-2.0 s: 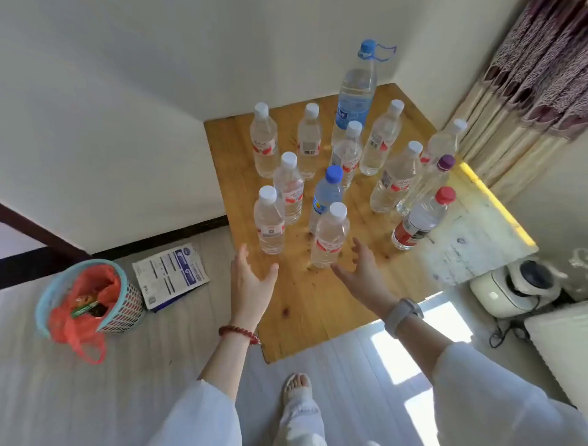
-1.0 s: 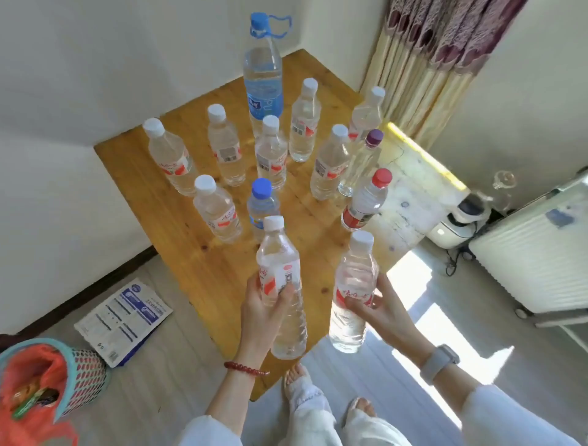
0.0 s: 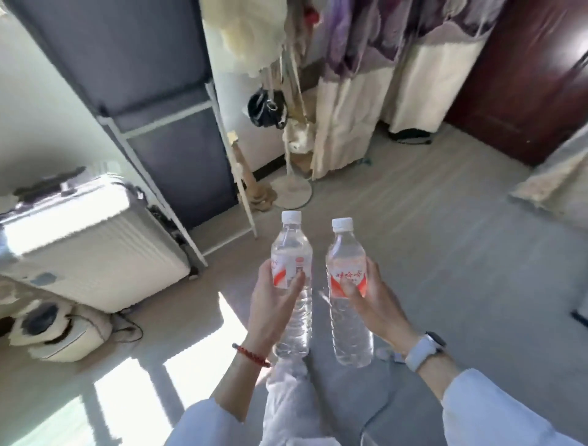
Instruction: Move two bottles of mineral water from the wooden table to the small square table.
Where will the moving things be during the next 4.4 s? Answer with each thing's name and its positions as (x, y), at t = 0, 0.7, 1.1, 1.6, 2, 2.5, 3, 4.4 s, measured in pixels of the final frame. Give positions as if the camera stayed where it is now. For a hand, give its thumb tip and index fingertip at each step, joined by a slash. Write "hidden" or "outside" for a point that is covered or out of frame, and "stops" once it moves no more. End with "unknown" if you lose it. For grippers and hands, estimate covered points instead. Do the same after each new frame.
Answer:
white-capped water bottle with red and white label: (291, 283) (483, 119) outside outside outside outside outside outside
white-capped water bottle with red and white label: (348, 291) (520, 141) outside outside outside outside outside outside
left hand: (304, 274)/(286, 256) (487, 124)/(478, 122) outside outside outside outside outside outside
right hand: (339, 279)/(351, 254) (523, 125)/(533, 135) outside outside outside outside outside outside

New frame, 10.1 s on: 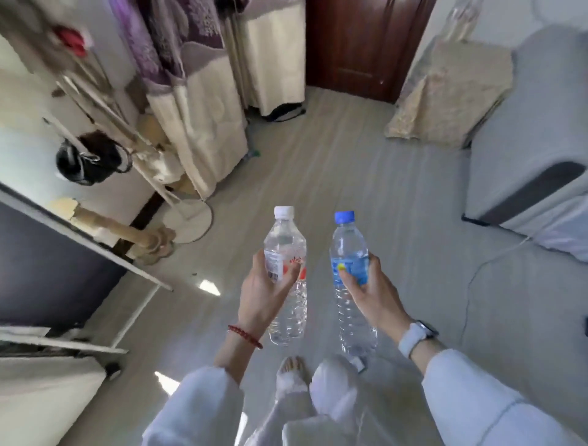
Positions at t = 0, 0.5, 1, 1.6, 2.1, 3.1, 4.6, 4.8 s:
white-capped water bottle with red and white label: (286, 274) (379, 127) (426, 50) (477, 11) (484, 19) (481, 25) stops
small blue-capped water bottle with blue label: (352, 280) (421, 147) (461, 63) (500, 26) (504, 26) (497, 30) (488, 27) (488, 27)
left hand: (299, 259)/(279, 257) (396, 108)/(377, 106) (442, 28)/(427, 29) outside (499, 8)/(486, 5) (488, 13)/(488, 7) (487, 7)/outside outside
right hand: (341, 267)/(355, 256) (420, 121)/(431, 124) (462, 35)/(470, 42) (503, 2)/(508, 7) (504, 13)/(516, 7) (504, 11)/(507, 8) (499, 7)/(509, 5) (496, 1)/(493, 5)

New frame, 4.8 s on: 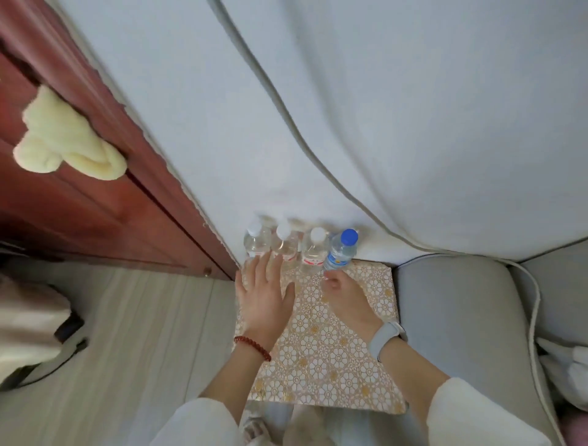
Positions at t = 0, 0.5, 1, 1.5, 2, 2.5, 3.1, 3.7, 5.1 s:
left hand: (293, 279)/(281, 252) outside unknown
right hand: (322, 278)/(323, 269) outside unknown

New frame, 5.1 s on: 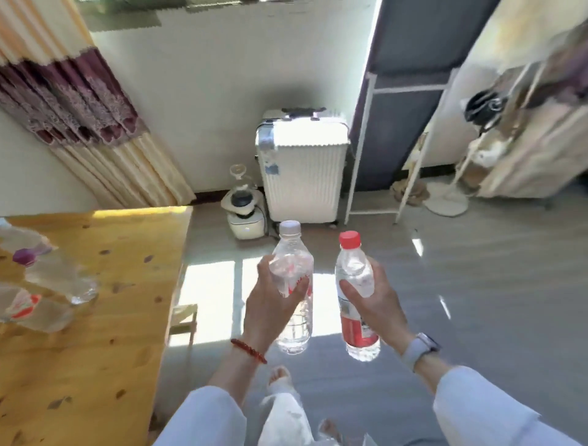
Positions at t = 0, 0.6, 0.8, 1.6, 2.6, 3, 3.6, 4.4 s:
white-capped water bottle with red and white label: (292, 286) (545, 220) outside outside outside outside outside outside
red-capped water bottle with red label: (356, 295) outside outside outside outside outside outside outside
left hand: (307, 277)/(274, 254) (579, 214)/(550, 187) outside outside outside outside outside outside
right hand: (342, 281)/(354, 258) outside outside outside outside outside outside outside

